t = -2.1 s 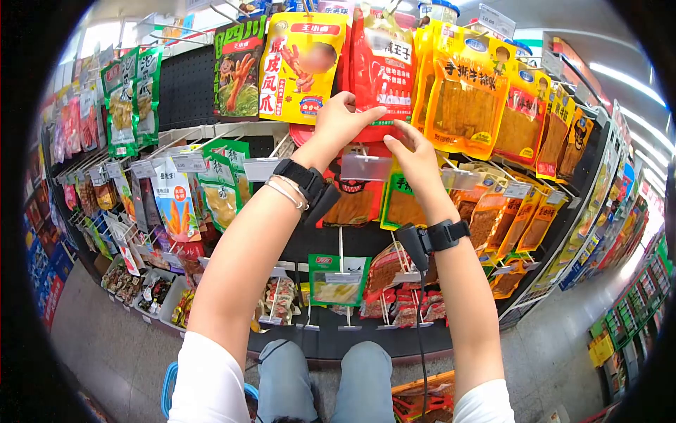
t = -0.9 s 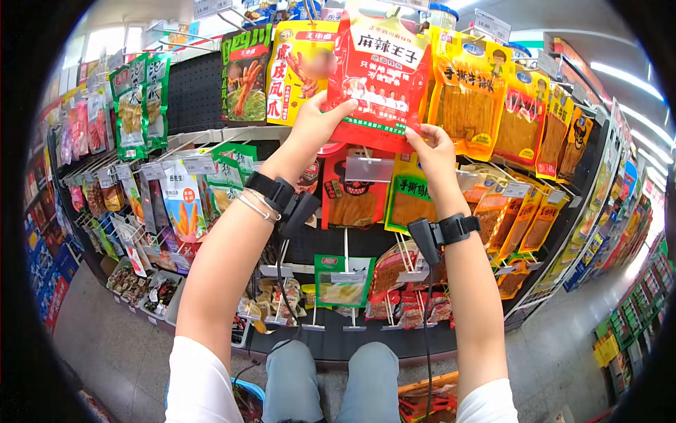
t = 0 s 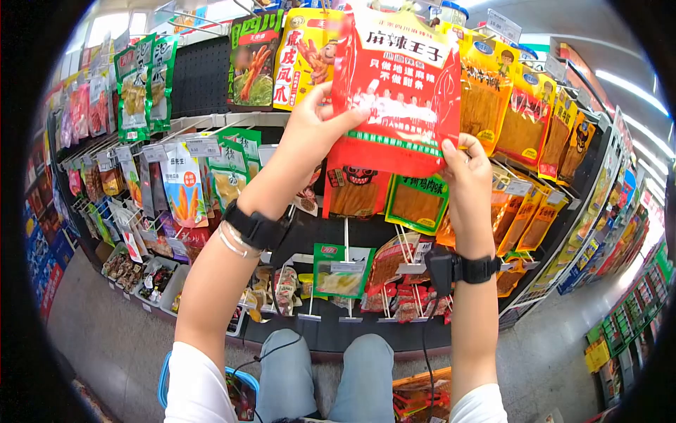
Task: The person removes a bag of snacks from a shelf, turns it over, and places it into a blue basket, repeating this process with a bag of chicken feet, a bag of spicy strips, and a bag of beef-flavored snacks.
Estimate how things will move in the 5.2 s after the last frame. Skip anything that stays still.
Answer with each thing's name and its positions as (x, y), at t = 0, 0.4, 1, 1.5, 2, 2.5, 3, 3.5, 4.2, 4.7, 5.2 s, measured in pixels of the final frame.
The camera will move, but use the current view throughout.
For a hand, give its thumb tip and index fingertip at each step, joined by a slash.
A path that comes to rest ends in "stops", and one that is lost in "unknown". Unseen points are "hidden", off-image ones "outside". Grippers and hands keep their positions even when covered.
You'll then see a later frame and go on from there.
red crown-topped spicy strips bag: (396, 93) (345, 216) (323, 286) (290, 293) (247, 308) (141, 354) (166, 393) (176, 400) (182, 407) (202, 401) (207, 402)
left hand: (365, 112)/(348, 90) (322, 266)/(315, 237) (309, 328)/(281, 299) (286, 318)/(288, 311) (236, 328)/(239, 321) (140, 375)/(140, 366) (169, 408)/(167, 404) (188, 413)/(190, 407) (182, 410)/(189, 413) (217, 410)/(218, 413) (222, 410)/(224, 418)
right hand: (448, 142)/(450, 138) (377, 273)/(381, 247) (329, 324)/(338, 311) (321, 327)/(325, 307) (291, 329)/(291, 317) (187, 365)/(184, 354) (188, 390)/(182, 377) (163, 402)/(169, 390) outside/(186, 415) (215, 413)/(216, 412) (212, 398)/(215, 397)

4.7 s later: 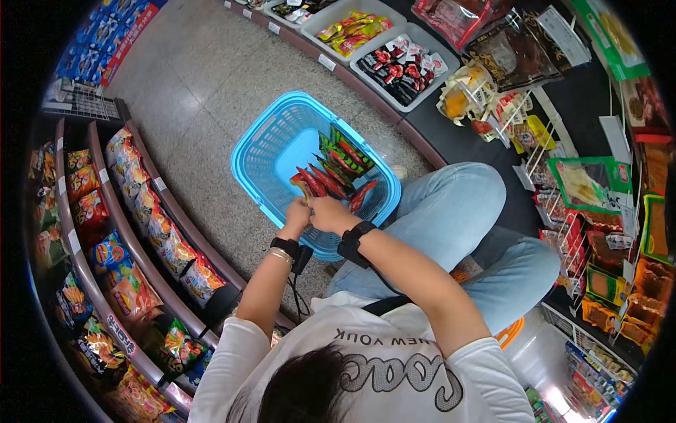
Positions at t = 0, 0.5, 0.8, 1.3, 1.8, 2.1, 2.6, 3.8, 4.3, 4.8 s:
red crown-topped spicy strips bag: (304, 191) (312, 195) (313, 199) (318, 209) (317, 216) (320, 229) stops
left hand: (312, 201)/(310, 205) (318, 201)/(311, 209) (318, 202)/(311, 204) (306, 214)/(305, 219) (299, 212)/(293, 217) (304, 189)/(297, 190) (518, 134)/(516, 123) unknown
right hand: (313, 217)/(314, 211) (327, 197)/(330, 194) (328, 196)/(332, 189) (334, 196)/(337, 191) (337, 195)/(340, 190) (348, 174)/(347, 168) (539, 143)/(538, 129) unknown

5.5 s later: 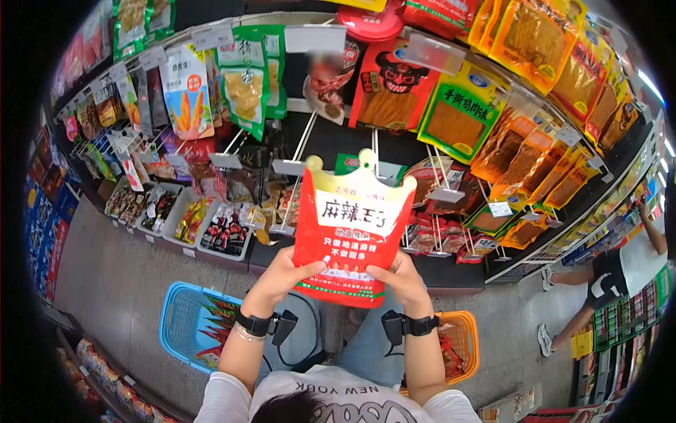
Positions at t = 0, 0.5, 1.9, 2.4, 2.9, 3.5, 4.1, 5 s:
red crown-topped spicy strips bag: (350, 233) (335, 223) (153, 319) (165, 355) (193, 350) (206, 351) (212, 346) hidden
left hand: (324, 263)/(327, 250) (331, 279)/(296, 232) (135, 332)/(134, 326) (155, 369)/(153, 365) (184, 359)/(185, 356) (218, 353)/(221, 353) (201, 345)/(201, 347) (329, 189)/(330, 181)
right hand: (369, 270)/(368, 250) (329, 263)/(337, 248) (184, 311)/(183, 304) (171, 326)/(167, 324) (193, 336)/(190, 336) (215, 357)/(214, 352) (201, 320)/(200, 318) (369, 155)/(367, 143)

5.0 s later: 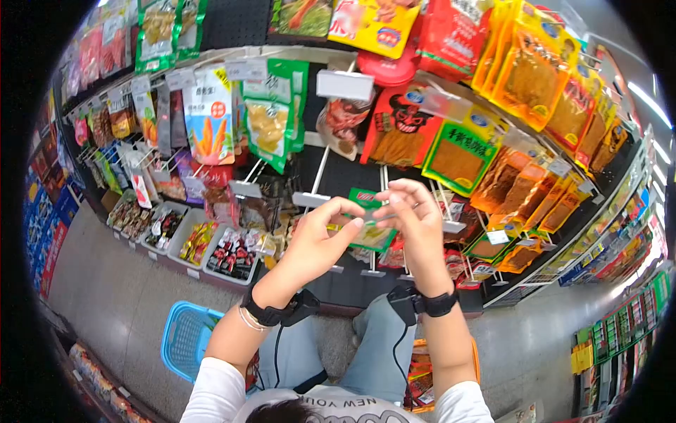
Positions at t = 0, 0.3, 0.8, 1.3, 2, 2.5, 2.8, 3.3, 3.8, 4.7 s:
red crown-topped spicy strips bag: (454, 34) (454, 34) (463, 21) (466, 29) (474, 20) (511, 16) (487, 67) (381, 230) (322, 236) (174, 302)
left hand: (359, 223)/(358, 216) (433, 114)/(432, 104) (431, 59)/(417, 49) (449, 49)/(433, 45) outside outside (461, 73)/(454, 64) (360, 266)/(357, 247) (343, 280)/(335, 259) (161, 322)/(166, 311)
right hand: (394, 195)/(391, 185) (484, 116)/(478, 108) (472, 66)/(471, 64) (471, 73)/(470, 70) (498, 63)/(493, 64) (542, 59)/(535, 54) (516, 128)/(512, 111) (397, 266)/(398, 251) (329, 298)/(336, 272) (219, 312)/(216, 297)

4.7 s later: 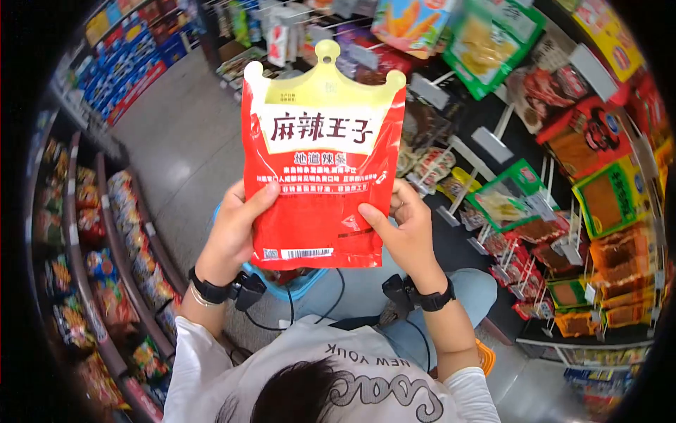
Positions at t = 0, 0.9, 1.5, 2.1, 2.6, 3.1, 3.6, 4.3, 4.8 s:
red crown-topped spicy strips bag: (321, 167) (254, 233) (245, 234) (239, 242) (265, 235) (281, 238) (328, 237) stops
left hand: (273, 184)/(284, 173) (241, 245)/(242, 236) (236, 234)/(238, 230) (224, 242)/(222, 240) (252, 227)/(259, 225) (276, 229)/(278, 228) (352, 180)/(356, 174) (630, 166)/(630, 153) unknown
right hand: (365, 207)/(370, 188) (275, 236)/(279, 234) (257, 255)/(260, 252) (253, 270)/(255, 267) (280, 254)/(283, 254) (291, 232)/(293, 232) (371, 186)/(371, 180) (650, 197)/(650, 181) unknown

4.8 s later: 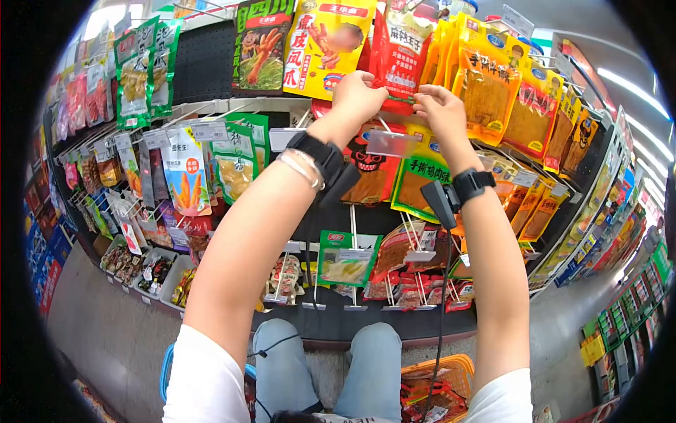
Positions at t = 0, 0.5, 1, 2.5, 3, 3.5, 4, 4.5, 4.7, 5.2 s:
red crown-topped spicy strips bag: (404, 55) (405, 56) (405, 54) (319, 278) (208, 320) (152, 354) (177, 376) (209, 386) (220, 389) (235, 393)
left hand: (383, 92)/(368, 79) (387, 94)/(375, 84) (365, 67)/(365, 63) (300, 302)/(301, 289) (252, 351)/(235, 326) (149, 368)/(149, 357) (182, 390)/(178, 382) (211, 399)/(214, 395) (225, 403)/(230, 399) (244, 407)/(250, 405)
right hand: (420, 95)/(419, 89) (420, 109)/(420, 105) (429, 101)/(428, 112) (343, 303)/(342, 288) (241, 369)/(227, 334) (195, 365)/(186, 333) (200, 367)/(191, 339) (221, 370)/(218, 364) (228, 372)/(224, 368) (241, 379)/(240, 376)

